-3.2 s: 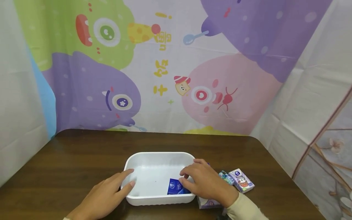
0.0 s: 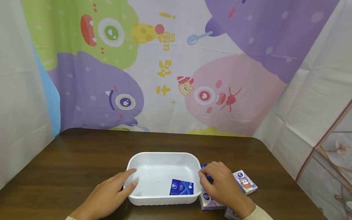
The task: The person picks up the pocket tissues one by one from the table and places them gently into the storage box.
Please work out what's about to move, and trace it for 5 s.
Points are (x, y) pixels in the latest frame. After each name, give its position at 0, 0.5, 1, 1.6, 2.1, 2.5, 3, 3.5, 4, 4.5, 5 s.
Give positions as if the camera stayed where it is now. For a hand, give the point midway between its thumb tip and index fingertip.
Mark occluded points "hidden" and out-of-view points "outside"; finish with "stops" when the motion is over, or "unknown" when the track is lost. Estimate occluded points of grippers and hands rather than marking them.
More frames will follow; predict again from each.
right hand: (197, 171) (201, 171) (203, 173) (204, 176) (203, 179) (203, 181) (207, 180) (210, 178) (214, 178) stops

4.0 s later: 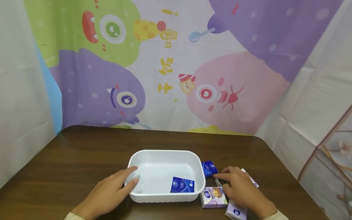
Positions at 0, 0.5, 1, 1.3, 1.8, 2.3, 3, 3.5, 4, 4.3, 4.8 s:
blue-green floral tissue pack with black label: (221, 183) (221, 183) (221, 183) (225, 183) (224, 183) (225, 181) (226, 181) (227, 180) stops
right hand: (215, 176) (217, 176) (216, 178) (217, 178) (218, 178) (218, 177) (218, 175) (219, 174) stops

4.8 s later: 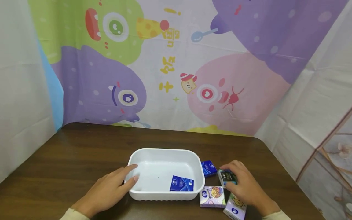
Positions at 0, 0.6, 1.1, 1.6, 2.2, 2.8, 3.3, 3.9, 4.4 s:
blue-green floral tissue pack with black label: (228, 178) (229, 176) (229, 173) (228, 172) (222, 174) (218, 174) (216, 174) (213, 171) (212, 170)
right hand: (220, 172) (220, 170) (220, 167) (220, 166) (213, 168) (209, 167) (206, 167) (203, 165) (203, 163)

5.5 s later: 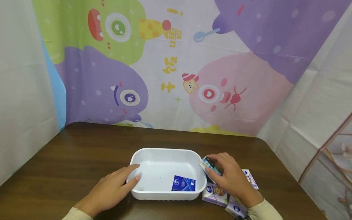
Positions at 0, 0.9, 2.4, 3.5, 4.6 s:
blue-green floral tissue pack with black label: (210, 167) (210, 166) (204, 169) (194, 170) (191, 176)
right hand: (202, 161) (202, 159) (195, 163) (189, 167) (184, 173)

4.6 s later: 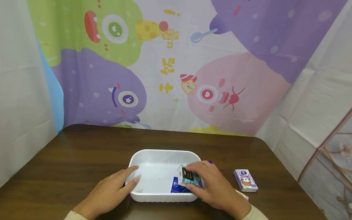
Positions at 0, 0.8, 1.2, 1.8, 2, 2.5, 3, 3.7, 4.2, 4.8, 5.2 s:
blue-green floral tissue pack with black label: (190, 177) (189, 179) (189, 181) (188, 182) stops
right hand: (183, 174) (183, 177) (182, 178) (182, 179) (182, 179) (183, 179) (186, 176) (192, 172) (200, 173) (204, 179) (205, 184)

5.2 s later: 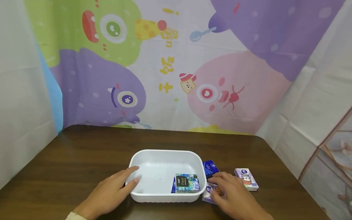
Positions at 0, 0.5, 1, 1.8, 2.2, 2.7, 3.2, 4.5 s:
right hand: (205, 183) (206, 187) (206, 187) (207, 189) (209, 190) (210, 189) (211, 190) (212, 190)

